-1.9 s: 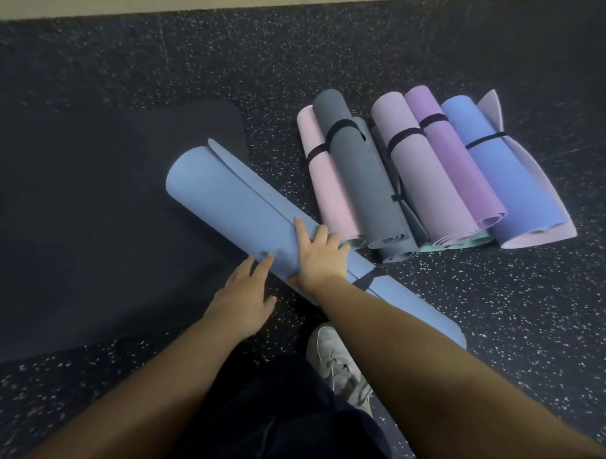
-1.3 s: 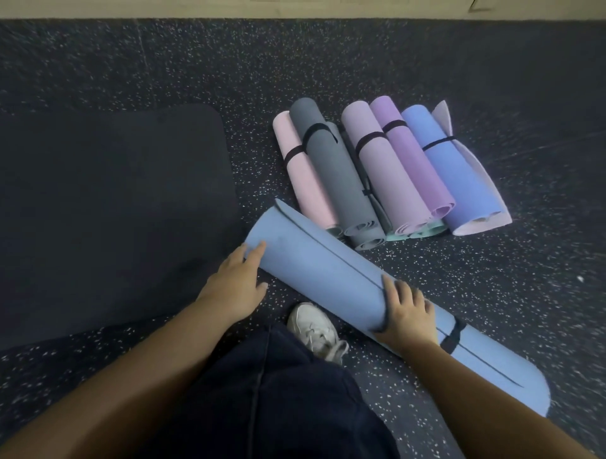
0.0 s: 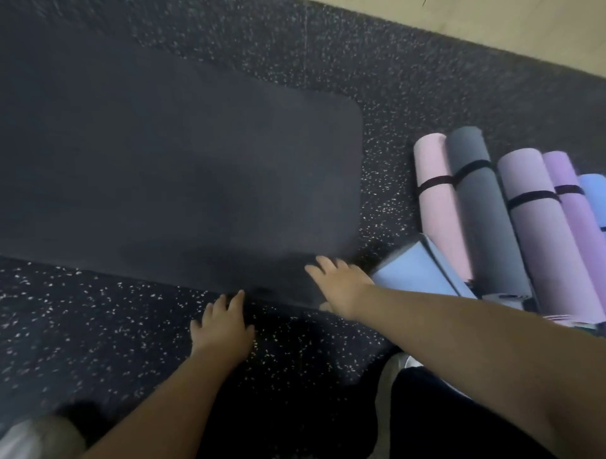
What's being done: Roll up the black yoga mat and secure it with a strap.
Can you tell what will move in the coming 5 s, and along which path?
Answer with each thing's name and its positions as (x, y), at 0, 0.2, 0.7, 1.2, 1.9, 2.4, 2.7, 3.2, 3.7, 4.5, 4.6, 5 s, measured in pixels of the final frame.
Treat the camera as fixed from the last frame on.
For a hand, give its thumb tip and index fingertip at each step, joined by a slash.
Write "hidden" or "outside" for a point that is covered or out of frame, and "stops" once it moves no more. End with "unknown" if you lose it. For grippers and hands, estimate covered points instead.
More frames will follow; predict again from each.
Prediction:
black yoga mat: (161, 175) (161, 175) (164, 174) (126, 165) outside hidden hidden hidden outside outside outside outside
left hand: (252, 320)/(238, 285) (255, 314)/(240, 279) (261, 311)/(245, 268) (249, 302)/(231, 254) (20, 266)/outside unknown
right hand: (321, 303)/(307, 260) (323, 319)/(309, 272) (316, 309)/(304, 262) (333, 265)/(306, 244) (89, 219)/(72, 174) unknown

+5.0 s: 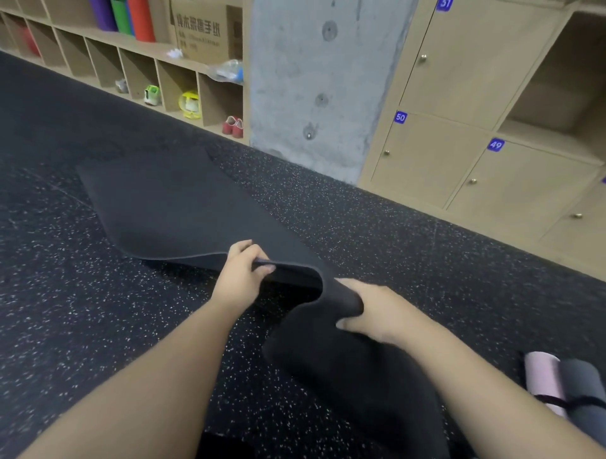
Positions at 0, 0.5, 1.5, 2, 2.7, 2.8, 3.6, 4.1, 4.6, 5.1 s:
black yoga mat: (251, 237) (255, 232) (198, 167) (259, 190) (339, 225) (345, 235) (372, 263) (360, 241) (333, 181) (282, 248)
left hand: (269, 267)/(265, 271) (234, 247)/(237, 247) (176, 64)/(182, 68) (365, 188)/(342, 137) (464, 299)/(459, 261) (473, 318)/(469, 286) (382, 303)/(364, 246) (336, 229)/(359, 211) (326, 127)/(358, 114) (325, 243)/(323, 209)
right hand: (337, 320)/(328, 277) (369, 278)/(346, 256) (247, 175)/(245, 168) (354, 239)/(358, 226) (487, 284)/(514, 219) (488, 299)/(502, 232) (507, 280)/(512, 267) (475, 234)/(485, 239) (432, 205)/(440, 211) (368, 291)/(376, 301)

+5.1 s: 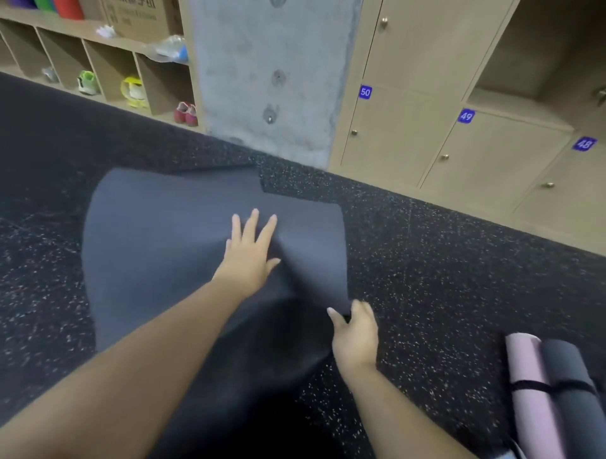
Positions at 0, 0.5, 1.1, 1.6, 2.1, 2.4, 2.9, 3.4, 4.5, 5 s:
black yoga mat: (223, 265) (222, 277) (233, 293) (223, 316) (217, 350) (218, 365) (217, 364) (218, 356) (241, 363) (245, 369)
left hand: (278, 253)/(271, 211) (273, 337)/(260, 280) (259, 359)/(288, 322) (271, 400)/(310, 366) (234, 433)/(241, 384) outside/(231, 427) outside/(249, 414) outside/(262, 417) outside/(233, 436) outside
right hand: (332, 306)/(342, 317) (351, 314)/(355, 321) (353, 343)/(387, 306) (343, 396)/(333, 360) (343, 425)/(340, 391) (336, 457)/(319, 423) (301, 414)/(290, 383) (299, 454)/(299, 423) (327, 431)/(319, 410) outside/(319, 439)

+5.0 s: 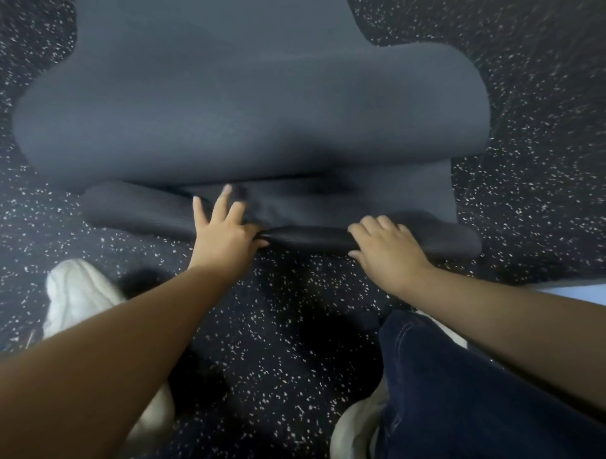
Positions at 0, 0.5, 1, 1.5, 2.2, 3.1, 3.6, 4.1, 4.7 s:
black yoga mat: (256, 128) (254, 131) (270, 139) (268, 138) (267, 143) (262, 141) (262, 134) (274, 135) (280, 131)
left hand: (257, 247)/(249, 237) (257, 251)/(251, 240) (273, 235)/(253, 232) (266, 245)/(250, 243) (243, 232)/(220, 226) (265, 242)/(265, 218) (288, 237)/(286, 198) (288, 250)/(284, 223) (290, 254)/(290, 238)
right hand: (346, 247)/(350, 228) (361, 258)/(351, 243) (367, 243)/(380, 241) (363, 233)/(373, 228) (381, 251)/(387, 237) (374, 240)/(369, 225) (365, 202)/(359, 196) (361, 217)/(331, 180) (359, 164)/(333, 109)

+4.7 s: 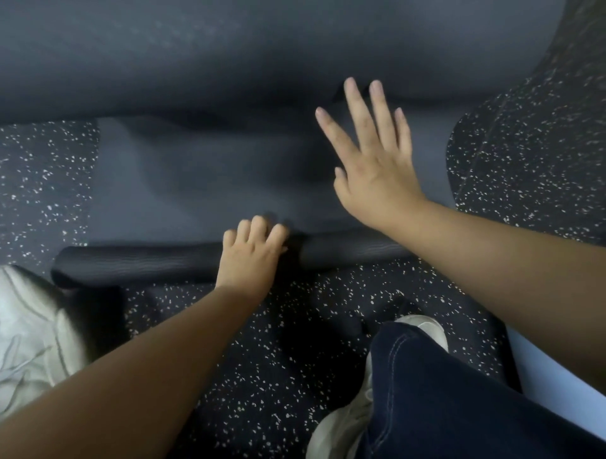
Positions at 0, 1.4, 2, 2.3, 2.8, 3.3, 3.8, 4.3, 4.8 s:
black yoga mat: (265, 123) (273, 106) (278, 88) (280, 81) (283, 79) (283, 71) (272, 99) (250, 146) (239, 141)
left hand: (273, 255)/(273, 238) (265, 241)/(279, 211) (301, 211)/(300, 159) (302, 186)/(298, 147) (302, 202)/(300, 154) (280, 176)/(302, 129) (284, 237)/(303, 200) (295, 269)/(302, 245) (308, 287)/(300, 245)
right hand: (349, 165)/(324, 103) (347, 159)/(325, 89) (353, 156)/(329, 86) (357, 151)/(328, 80) (363, 142)/(330, 70) (374, 143)/(344, 72) (376, 169)/(352, 108) (361, 198)/(333, 152) (351, 188)/(325, 147)

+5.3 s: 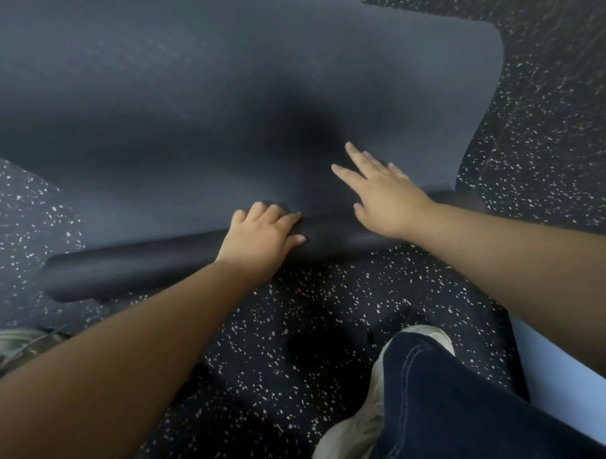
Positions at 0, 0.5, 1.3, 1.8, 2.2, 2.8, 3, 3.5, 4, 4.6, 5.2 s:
black yoga mat: (251, 137) (251, 134) (245, 114) (250, 101) (255, 92) (257, 148) (254, 167) (254, 179) (244, 192) (243, 176) (239, 152)
left hand: (305, 230)/(301, 203) (299, 202)/(287, 196) (276, 220)/(271, 160) (275, 198)/(279, 151) (247, 196)/(285, 138) (275, 251)/(310, 206) (278, 268)/(313, 224) (254, 278)/(303, 244) (262, 304)/(269, 241) (280, 279)/(271, 210) (263, 254)/(272, 192)
right hand: (356, 200)/(334, 157) (338, 237)/(324, 198) (334, 205)/(329, 169) (339, 220)/(322, 157) (342, 196)/(322, 140) (353, 257)/(354, 214) (356, 268)/(357, 226) (335, 292)/(344, 245) (301, 296)/(315, 244) (316, 268)/(319, 231) (313, 245)/(315, 178)

